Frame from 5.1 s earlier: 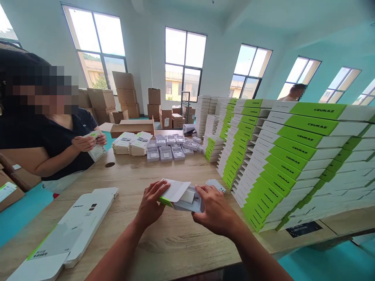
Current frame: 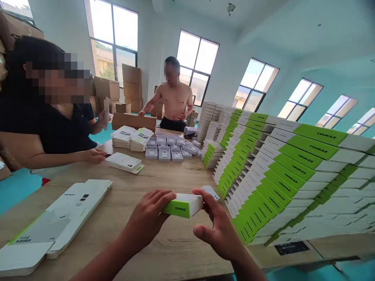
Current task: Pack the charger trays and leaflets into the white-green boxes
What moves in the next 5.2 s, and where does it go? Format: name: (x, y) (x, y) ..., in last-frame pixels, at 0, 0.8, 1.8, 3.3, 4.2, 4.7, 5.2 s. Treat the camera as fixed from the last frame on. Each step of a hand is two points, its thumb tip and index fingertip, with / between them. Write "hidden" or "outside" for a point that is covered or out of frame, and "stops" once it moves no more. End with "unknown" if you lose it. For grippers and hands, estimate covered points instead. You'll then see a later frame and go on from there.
white-green box: (183, 205) hidden (215, 141) stops
white-green box: (124, 162) (124, 162) (118, 160) (164, 191) (155, 183) stops
white leaflet: (211, 192) (211, 192) (211, 192) (178, 200) hidden hidden hidden
charger tray: (165, 153) (165, 153) (165, 153) (165, 153) (162, 152) (166, 165) hidden
left hand: (171, 205)/(178, 199) (160, 200)/(168, 189) (147, 184)/(145, 178) (164, 197)/(167, 185) (156, 190)/(157, 179) unknown

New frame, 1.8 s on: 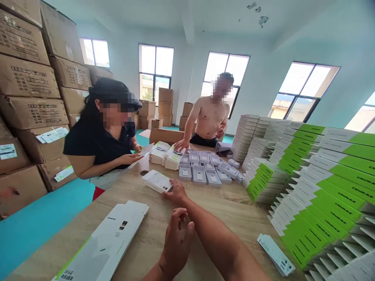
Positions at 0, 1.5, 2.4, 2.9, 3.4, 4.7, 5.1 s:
white-green box: (157, 181) (215, 244) (200, 225) (200, 226) (200, 226) outside outside
white leaflet: (275, 253) outside hidden hidden hidden hidden hidden
charger tray: (199, 174) (199, 174) (198, 172) (203, 191) hidden outside hidden
left hand: (189, 222)/(187, 213) (213, 250)/(215, 230) (199, 232)/(200, 216) unknown
right hand: (163, 193)/(169, 179) (251, 266)/(252, 280) (197, 182)/(197, 175) (205, 206)/(202, 185) unknown

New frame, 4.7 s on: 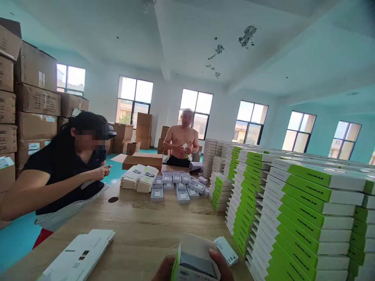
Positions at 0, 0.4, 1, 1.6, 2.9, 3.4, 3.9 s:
white-green box: (196, 260) outside outside outside (220, 174) stops

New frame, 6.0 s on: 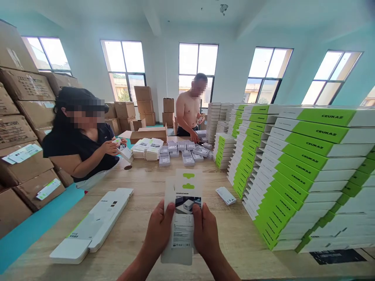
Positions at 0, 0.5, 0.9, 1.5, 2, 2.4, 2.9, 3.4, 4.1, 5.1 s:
white-green box: (183, 219) (184, 208) (177, 204) (189, 215) (189, 221) (189, 219) (186, 215) (187, 220) (183, 217) (185, 207)
left hand: (178, 202)/(180, 202) (169, 198)/(184, 204) (161, 201)/(182, 200) (176, 232)/(191, 204) (186, 228)/(190, 207) (181, 222)/(185, 227) (180, 224)/(196, 209) (176, 221)/(196, 216) (180, 226)/(182, 218) (178, 212)/(179, 202)
right hand: (194, 205)/(191, 217) (183, 218)/(182, 209) unknown

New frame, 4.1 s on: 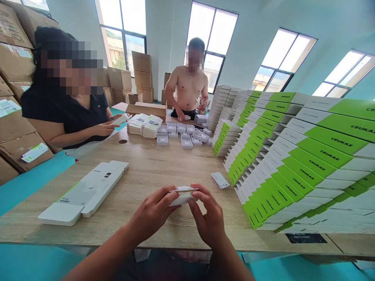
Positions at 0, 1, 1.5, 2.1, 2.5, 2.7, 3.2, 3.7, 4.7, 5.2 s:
white-green box: (183, 196) (185, 186) (190, 205) (171, 174) (175, 175) (175, 176) (177, 174) (169, 168) (161, 162) (173, 173)
white leaflet: (220, 180) (220, 180) (220, 180) (218, 176) (218, 176) (218, 176) (187, 185) hidden hidden hidden
charger tray: (186, 141) (186, 141) (186, 141) (186, 141) (186, 141) (186, 141) (186, 141) (186, 141) (189, 192) (187, 184)
left hand: (178, 203)/(181, 196) (177, 190)/(179, 180) (176, 189)/(184, 176) (172, 176)/(168, 170) (172, 178)/(170, 171) (171, 179)/(171, 173) (167, 177)/(169, 169) (160, 172)/(160, 162) (156, 172)/(155, 161) (164, 177)/(166, 168)
right hand: (193, 200)/(193, 193) (197, 193)/(193, 182) (200, 185)/(199, 179) (220, 182)/(217, 181) (221, 182)/(218, 183) (219, 180)/(217, 181) (188, 176)/(194, 183) (190, 154)/(188, 159) (195, 205)/(186, 190) (187, 190)/(189, 173)

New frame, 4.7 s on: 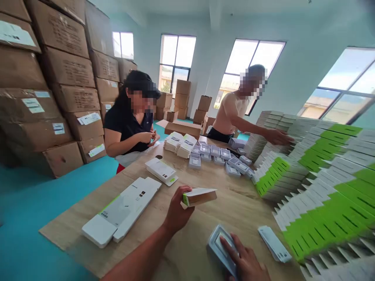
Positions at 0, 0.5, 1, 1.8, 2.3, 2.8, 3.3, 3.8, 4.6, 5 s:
white-green box: (199, 197) (210, 216) (224, 252) outside outside outside (228, 249) (285, 156) stops
charger tray: (224, 246) (233, 243) (229, 249) outside hidden hidden hidden hidden hidden hidden
white-green box: (162, 170) (162, 170) (162, 170) (162, 170) (162, 170) (162, 170) (162, 170) (162, 170) (163, 167) (206, 200)
left hand: (192, 208)/(193, 194) (200, 218)/(205, 208) (224, 278)/(226, 245) outside outside outside (222, 259)/(248, 268) unknown
right hand: (235, 278)/(222, 243) (237, 261)/(237, 228) (242, 269)/(251, 239) outside outside outside outside/(258, 262) (276, 150)/(281, 145) (170, 181)/(173, 170) (215, 202)/(205, 203)

